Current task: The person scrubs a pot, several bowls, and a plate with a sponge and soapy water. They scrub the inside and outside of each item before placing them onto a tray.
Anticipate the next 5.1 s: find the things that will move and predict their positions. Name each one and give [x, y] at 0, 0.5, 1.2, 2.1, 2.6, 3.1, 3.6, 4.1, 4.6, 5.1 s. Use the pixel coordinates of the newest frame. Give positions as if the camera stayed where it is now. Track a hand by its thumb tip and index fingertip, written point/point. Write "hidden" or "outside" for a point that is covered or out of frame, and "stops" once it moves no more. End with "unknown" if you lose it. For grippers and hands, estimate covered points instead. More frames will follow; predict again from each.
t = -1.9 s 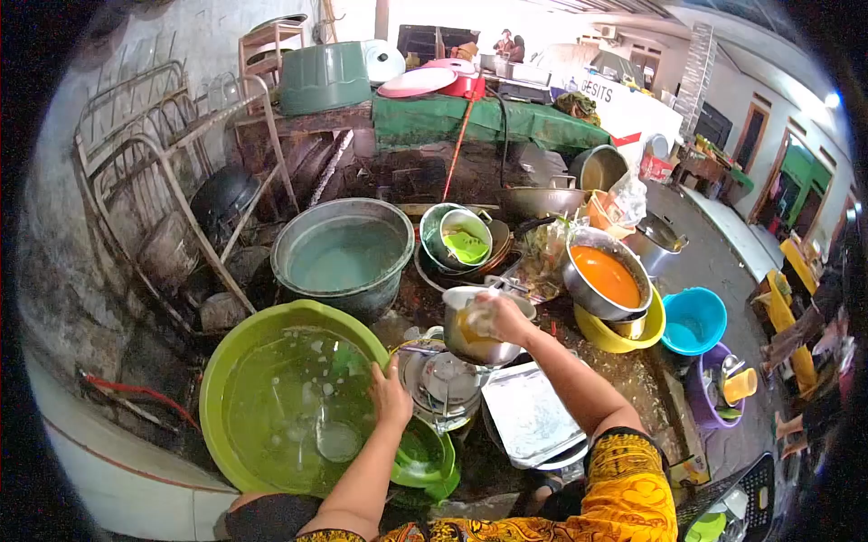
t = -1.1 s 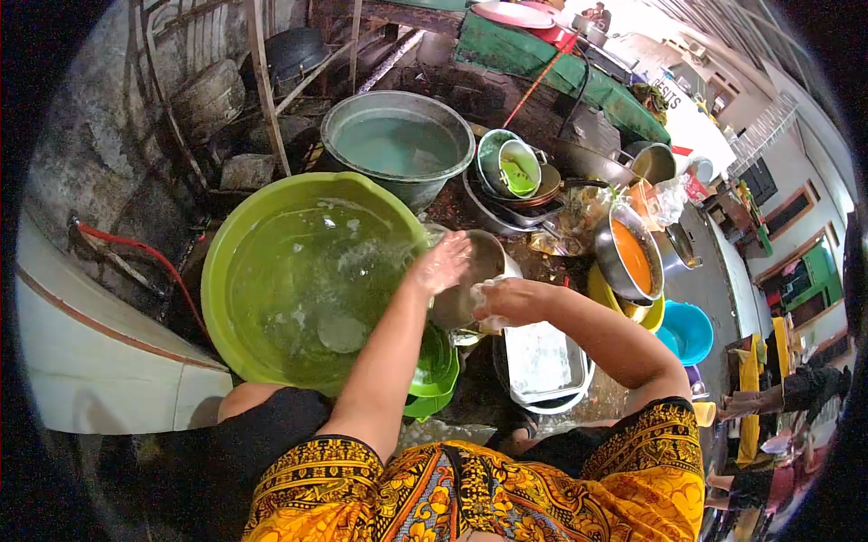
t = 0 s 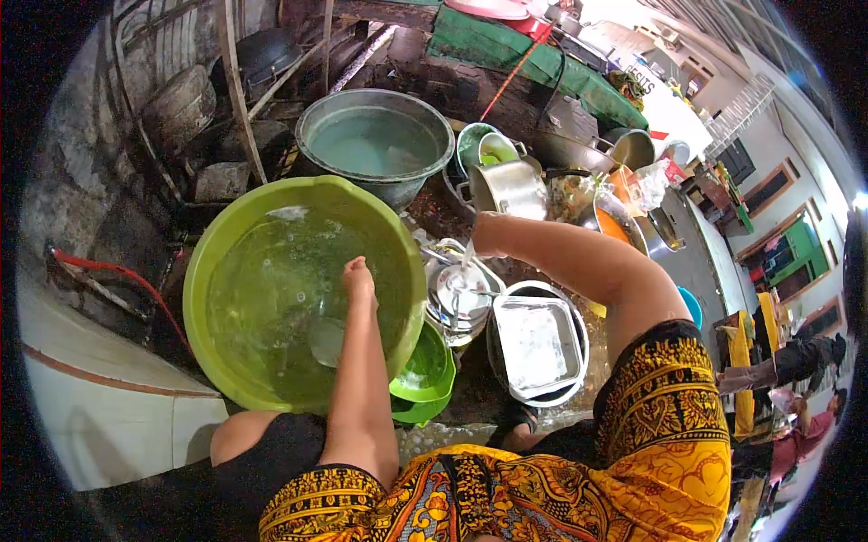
metal pot with two handles: [510, 194] [508, 244] [531, 339] [519, 374] [526, 354] [520, 381] [535, 342] [550, 324] [555, 301] [544, 305]
soapy yellow sponge: [476, 247] [505, 246] [541, 323] [537, 305] [543, 251] [620, 415] [578, 443] [637, 419] [539, 326] [520, 302]
left hand: [361, 256]/[363, 256] [418, 242]/[420, 237] [522, 325]/[524, 302] [533, 352]/[529, 320] [550, 348]/[549, 302] [521, 354]/[525, 316] [521, 304]/[529, 286] [519, 294]/[538, 269] [507, 278]/[525, 256] [497, 283]/[513, 264]
right hand: [498, 248]/[497, 245] [504, 248]/[494, 241] [544, 327]/[550, 301] [548, 298]/[548, 288] [554, 240]/[556, 231] [625, 410]/[627, 406] [575, 447]/[579, 440] [649, 418]/[645, 409] [542, 343]/[540, 315] [498, 321]/[499, 312]

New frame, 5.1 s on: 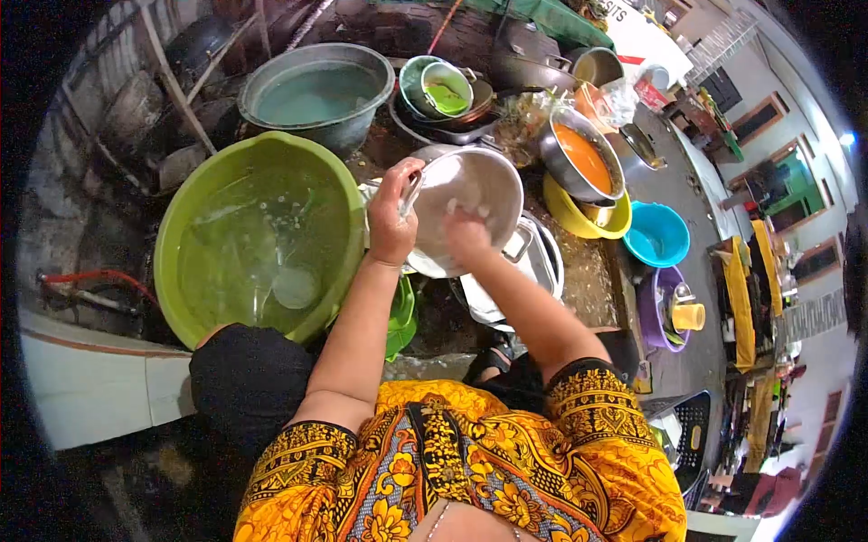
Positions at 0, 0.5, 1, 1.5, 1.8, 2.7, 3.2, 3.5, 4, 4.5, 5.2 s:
metal pot with two handles: [461, 207] [458, 213] [445, 210] [442, 213] [450, 214] [466, 224] [463, 246] [471, 231] [491, 236] [483, 228] [490, 235]
soapy yellow sponge: [461, 217] [452, 244] [467, 255] [484, 247] [437, 263] [438, 248] [475, 218] [445, 254] [475, 186] [504, 175] [446, 207]
left hand: [407, 192]/[415, 168] [404, 202]/[411, 176] [395, 191]/[392, 176] [396, 193]/[398, 174] [412, 198]/[416, 176] [420, 211]/[417, 192] [424, 202]/[431, 186] [428, 203]/[430, 191] [436, 208]/[433, 196] stops
right hand: [439, 239]/[441, 230] [431, 251]/[438, 241] [446, 261]/[452, 250] [463, 270]/[462, 254] [439, 274]/[436, 256] [431, 235]/[430, 232] [467, 239]/[465, 229] [432, 240]/[429, 244] [494, 180]/[484, 183] [509, 172]/[501, 170] [439, 212]/[434, 208]

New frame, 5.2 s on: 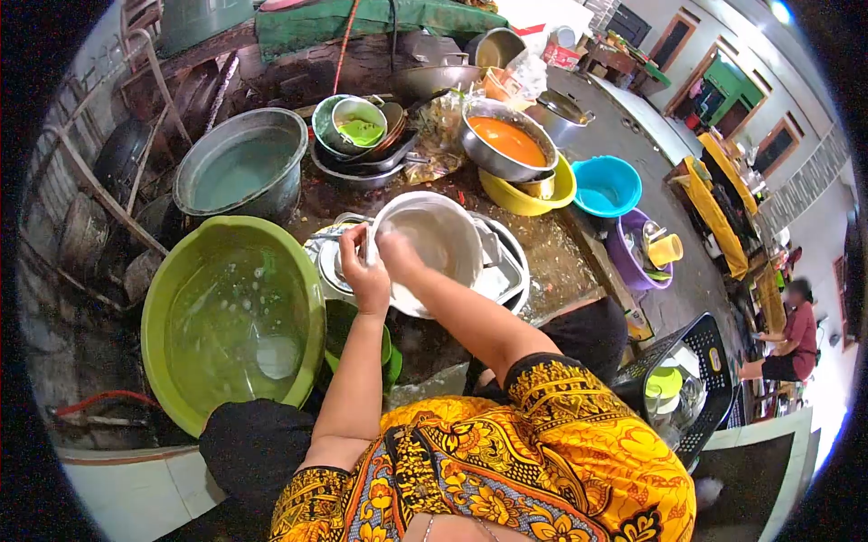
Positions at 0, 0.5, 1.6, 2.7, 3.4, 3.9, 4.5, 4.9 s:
metal pot with two handles: [427, 251] [424, 257] [426, 268] [401, 246] [402, 249] [416, 252] [401, 254] [404, 252]
soapy yellow sponge: [385, 237] [386, 241] [404, 263] [381, 288] [383, 287] [388, 291] [394, 295] [393, 301]
left hand: [370, 240]/[364, 228] [368, 232]/[365, 222] [372, 238]/[369, 227] [347, 241]/[339, 223] [348, 245]/[341, 229] [374, 240]/[369, 222] [352, 245]/[346, 231] [355, 241]/[346, 229]
right hand: [379, 245]/[374, 242] [381, 245]/[382, 250] [400, 280]/[396, 274] [381, 298]/[377, 280] [375, 287]/[376, 270] [373, 274]/[365, 274] [385, 295]/[389, 278] [384, 311]/[395, 296]

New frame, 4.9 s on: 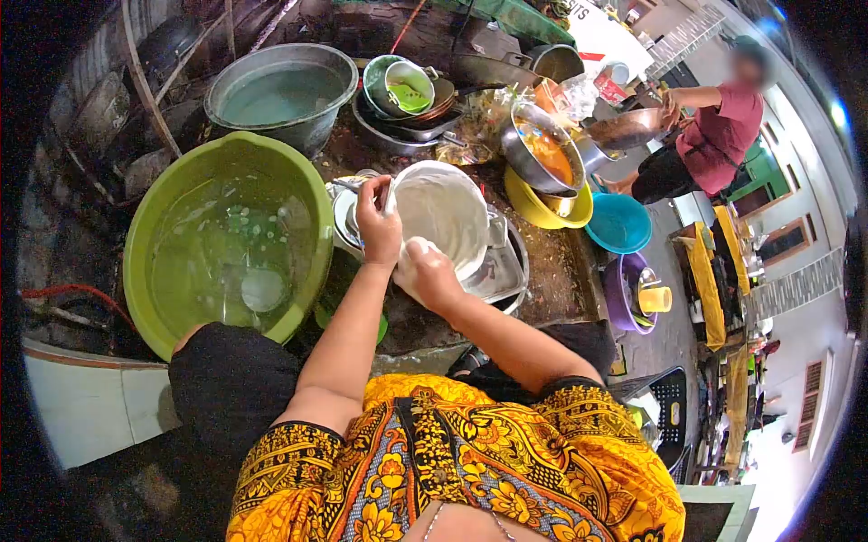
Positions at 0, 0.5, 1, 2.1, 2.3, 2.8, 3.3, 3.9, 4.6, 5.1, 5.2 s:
metal pot with two handles: [438, 220] [440, 224] [426, 224] [437, 231] [441, 234] [452, 238] [452, 242] [474, 222] [441, 233] [425, 237] [437, 229]
soapy yellow sponge: [410, 264] [411, 264] [431, 275] [421, 280] [416, 280] [407, 277] [414, 276] [459, 222] [433, 278] [433, 294] [414, 276]
left hand: [392, 193]/[388, 179] [396, 192]/[395, 179] [383, 187]/[382, 178] [404, 195]/[407, 180] [412, 194]/[415, 179] [418, 195]/[423, 179] [416, 208]/[419, 194] [470, 233]/[455, 213] [410, 195]/[403, 161] [382, 193]/[389, 173] [396, 189]/[401, 170]
right hand: [398, 271]/[414, 259] [401, 280]/[406, 254] [432, 292]/[427, 265] [431, 314]/[440, 298] [415, 303]/[431, 304] [400, 268]/[396, 261] [417, 261]/[406, 260] [469, 194]/[452, 196] [429, 283]/[419, 270] [422, 305]/[424, 291] [409, 274]/[406, 269]

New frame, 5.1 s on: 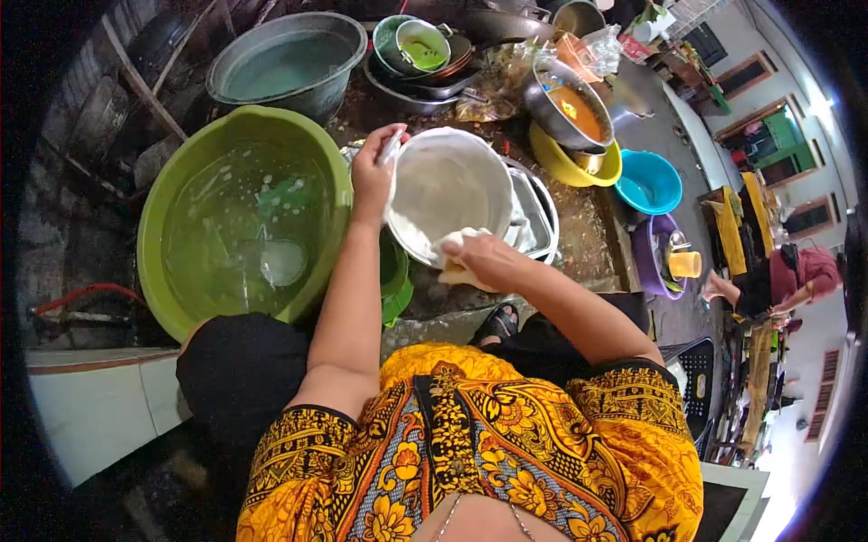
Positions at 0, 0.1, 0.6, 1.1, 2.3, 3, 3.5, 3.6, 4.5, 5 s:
metal pot with two handles: [448, 196] [460, 188] [473, 210] [466, 193] [466, 195] [462, 216] [465, 199] [460, 197] [469, 193] [434, 200]
soapy yellow sponge: [458, 257] [437, 240] [482, 183] [435, 242] [487, 188] [464, 171] [429, 169] [456, 157] [457, 162] [451, 222]
left hand: [398, 153]/[404, 131] [413, 148]/[417, 127] [446, 162]/[458, 142] [426, 175]/[435, 149] [424, 162]/[437, 138] [431, 164]/[441, 146] [417, 148]/[423, 134] [411, 144]/[417, 132] [440, 172]/[438, 154] [372, 156]/[368, 143]
right hand: [447, 270]/[449, 255] [431, 237]/[428, 232] [474, 214]/[467, 202] [438, 242]/[436, 231] [473, 210]/[474, 202] [461, 189]/[456, 181] [423, 181]/[419, 170] [444, 179]/[441, 170] [470, 145]/[445, 142] [442, 239]/[437, 209]

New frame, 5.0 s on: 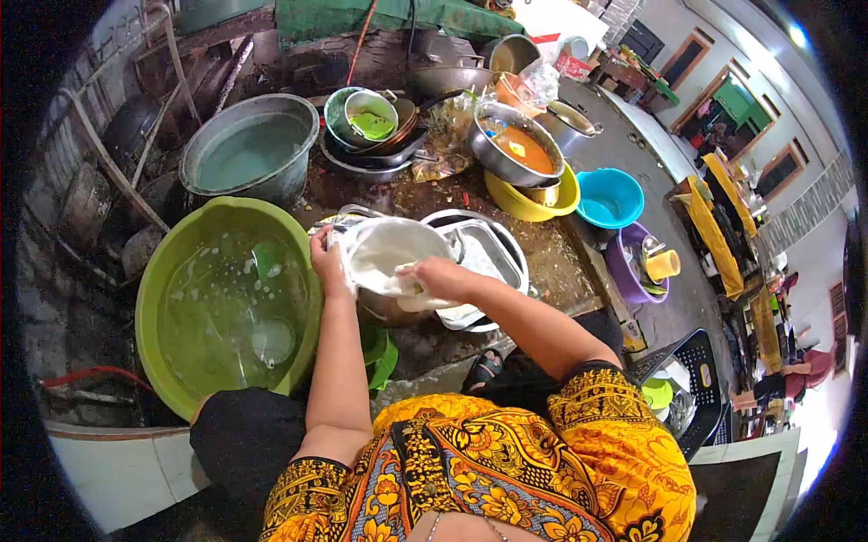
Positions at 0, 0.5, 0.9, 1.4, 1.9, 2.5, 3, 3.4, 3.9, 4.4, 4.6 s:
metal pot with two handles: [397, 267] [435, 275] [431, 261] [412, 263] [400, 250] [404, 231] [394, 230] [410, 245] [481, 244] [504, 230] [485, 250]
soapy yellow sponge: [414, 286] [455, 201] [444, 216] [434, 256] [427, 282] [469, 250] [453, 212] [424, 230] [518, 265] [537, 259] [557, 244]
left hand: [335, 236]/[330, 224] [408, 248]/[410, 251] [392, 241]/[398, 240] [373, 239]/[377, 233] [349, 232]/[356, 231] [351, 219]/[363, 216] [346, 219]/[355, 209] [387, 230]/[395, 219] [432, 221]/[452, 212] [493, 233]/[500, 231] [494, 276]/[501, 267]
right hand: [407, 303]/[399, 276] [440, 230]/[438, 206] [440, 218]/[440, 206] [425, 254]/[414, 244] [415, 295]/[400, 285] [471, 226]/[459, 216] [447, 202]/[446, 192] [423, 240]/[432, 218] [513, 233]/[497, 226] [545, 246]/[543, 246] [559, 233]/[562, 236]

